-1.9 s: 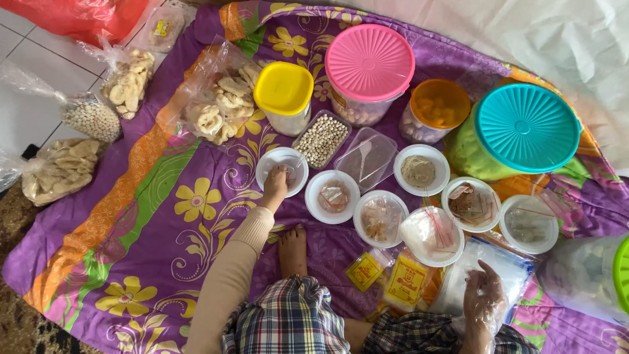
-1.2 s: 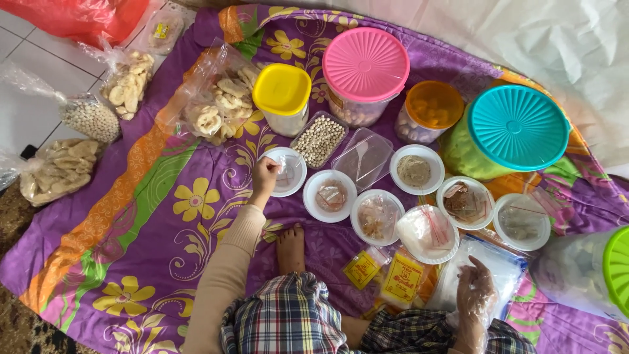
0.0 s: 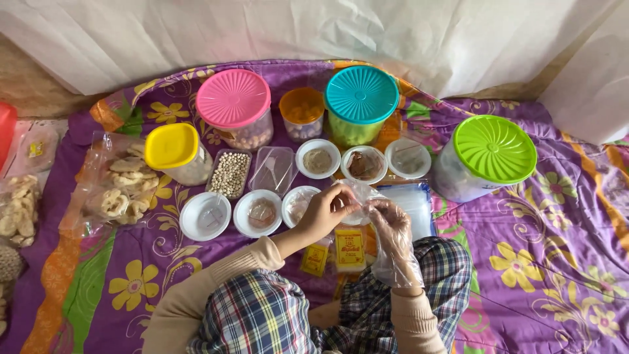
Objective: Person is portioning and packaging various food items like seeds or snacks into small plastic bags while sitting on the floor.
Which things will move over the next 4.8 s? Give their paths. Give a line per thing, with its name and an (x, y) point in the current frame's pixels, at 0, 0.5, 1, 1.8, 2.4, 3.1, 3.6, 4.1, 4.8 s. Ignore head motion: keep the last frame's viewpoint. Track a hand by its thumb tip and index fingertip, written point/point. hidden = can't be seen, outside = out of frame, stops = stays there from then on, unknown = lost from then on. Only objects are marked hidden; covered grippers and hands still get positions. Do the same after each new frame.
small clear plastic zip bag: (357, 200) (352, 202) (352, 204) (351, 208) (351, 208) (350, 209) (351, 210) (351, 210) (347, 225)
left hand: (360, 206)/(353, 199) (350, 210)/(351, 194) (350, 209)/(355, 197) (347, 210)/(354, 204) (349, 213)/(353, 199) (348, 211)/(353, 200) (348, 212)/(351, 207) (346, 215)/(345, 212) (343, 225)/(344, 224)
right hand: (364, 207)/(365, 204) (365, 207)/(364, 200) (365, 212)/(362, 202) (361, 213)/(358, 208) (363, 213)/(363, 207) (352, 214)/(350, 213) (351, 213)/(350, 217) (357, 202)/(346, 207) (341, 224)/(341, 223)

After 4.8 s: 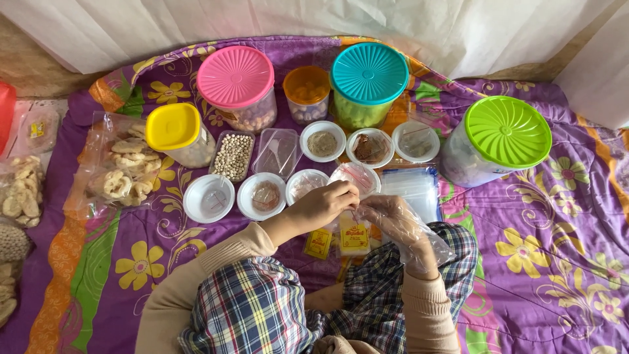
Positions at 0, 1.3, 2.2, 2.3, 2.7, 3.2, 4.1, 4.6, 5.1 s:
small clear plastic zip bag: (355, 207) (310, 221) (246, 205) (243, 203) (216, 196) (210, 187) (222, 183) (223, 181) (219, 179)
left hand: (350, 207)/(352, 206) (313, 224)/(312, 221) (250, 223)/(242, 195) (248, 220)/(241, 193) (231, 196)/(214, 182) (220, 187)/(206, 177) (237, 186)/(221, 172) (235, 180)/(221, 170) (231, 176)/(213, 165)
right hand: (349, 206)/(348, 205) (306, 234)/(303, 226) (245, 211)/(247, 208) (243, 211)/(243, 207) (234, 188)/(226, 180) (231, 171)/(240, 168) (254, 157)/(255, 155) (256, 154)/(258, 156) (265, 156)/(260, 158)

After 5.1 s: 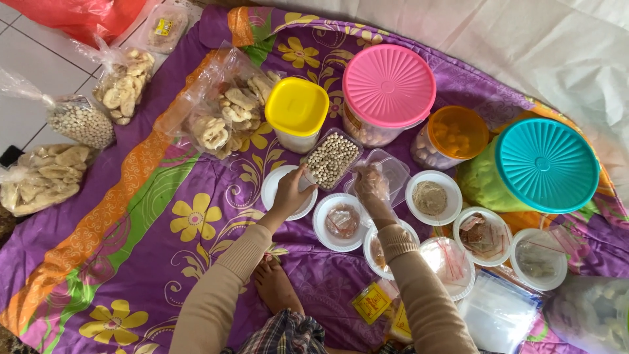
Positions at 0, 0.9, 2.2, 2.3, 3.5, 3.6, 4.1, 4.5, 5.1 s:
small clear plastic zip bag: (306, 181) (304, 180) (309, 182) (309, 182) (317, 180) stops
left hand: (319, 186)/(308, 164) (319, 187)/(307, 165) (322, 191)/(313, 167) (322, 190)/(312, 165) (331, 191)/(325, 166) stops
right hand: (358, 175)/(352, 173) (346, 183)/(342, 180) (361, 183)/(355, 178) (366, 183)/(359, 178) (362, 175)/(355, 170) (361, 175)/(355, 170) (365, 174)/(359, 171) (371, 173)/(363, 169) (355, 177)/(352, 175)

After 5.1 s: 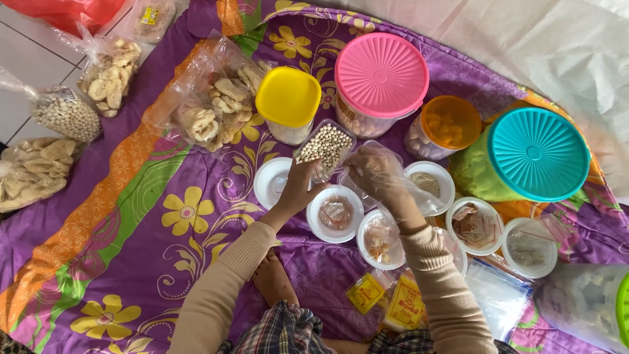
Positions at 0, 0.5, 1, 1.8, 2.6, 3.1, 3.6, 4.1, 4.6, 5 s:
small clear plastic zip bag: (316, 173) (314, 172) (309, 170) (322, 181) (290, 174) (270, 170) (271, 171) (290, 173) (325, 175) (356, 187)
left hand: (329, 186)/(321, 160) (326, 178)/(318, 157) (314, 175)/(306, 155) (328, 186)/(324, 171) (297, 174)/(292, 151) (282, 169)/(270, 145) (270, 168)/(271, 148) (301, 182)/(296, 153) (332, 186)/(332, 158) (355, 200)/(362, 170)
right hand: (350, 169)/(347, 167) (335, 170)/(335, 174) (328, 178)/(329, 179) (327, 172)/(323, 167) (351, 160)/(358, 156) (343, 160)/(343, 159) (340, 170)/(338, 169) (355, 167)/(351, 163) (379, 170)/(375, 166) (402, 189)/(398, 184)

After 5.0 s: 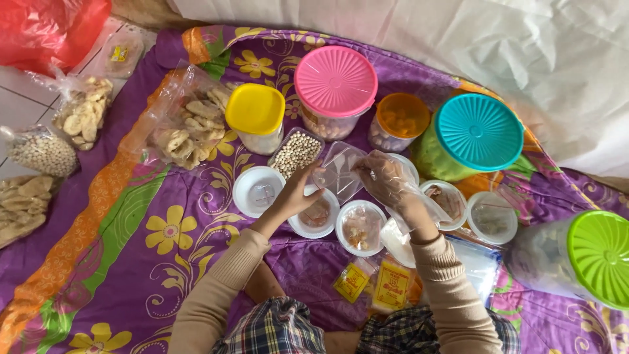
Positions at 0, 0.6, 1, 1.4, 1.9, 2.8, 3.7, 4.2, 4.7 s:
small clear plastic zip bag: (320, 179) (339, 194) (332, 194) (297, 193) (244, 183) (242, 184) (244, 185) (246, 185) (265, 180)
left hand: (322, 191)/(324, 162) (349, 202)/(345, 163) (341, 201)/(340, 167) (307, 193)/(298, 165) (256, 182)/(236, 160) (253, 187)/(232, 159) (257, 189)/(240, 166) (260, 189)/(245, 163) (274, 184)/(265, 157)
right hand: (358, 171)/(354, 168) (359, 200)/(363, 195) (358, 207)/(359, 203) (355, 173)/(350, 165) (334, 162)/(329, 155) (321, 170)/(318, 166) (321, 173)/(317, 172) (324, 170)/(316, 167) (333, 159)/(321, 155)

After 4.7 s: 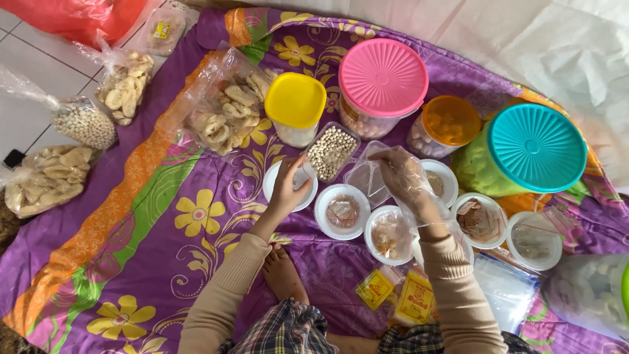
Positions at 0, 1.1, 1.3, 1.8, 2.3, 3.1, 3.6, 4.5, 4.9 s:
small clear plastic zip bag: (302, 176) (313, 180) (315, 180) (323, 182) (322, 184) (295, 186) (280, 186) (282, 184) (285, 184)
left hand: (310, 181)/(305, 153) (322, 185)/(321, 157) (324, 186)/(323, 159) (330, 190)/(331, 164) (331, 187)/(326, 161) (308, 186)/(297, 162) (293, 185)/(276, 161) (297, 190)/(280, 164) (302, 189)/(287, 165)
right hand: (378, 163)/(366, 158) (389, 167)/(378, 162) (385, 170)/(375, 165) (367, 176)/(358, 174) (357, 176)/(351, 174) (378, 160)/(366, 156) (370, 169)/(368, 167) (355, 162)/(362, 164) (362, 167)/(360, 166)

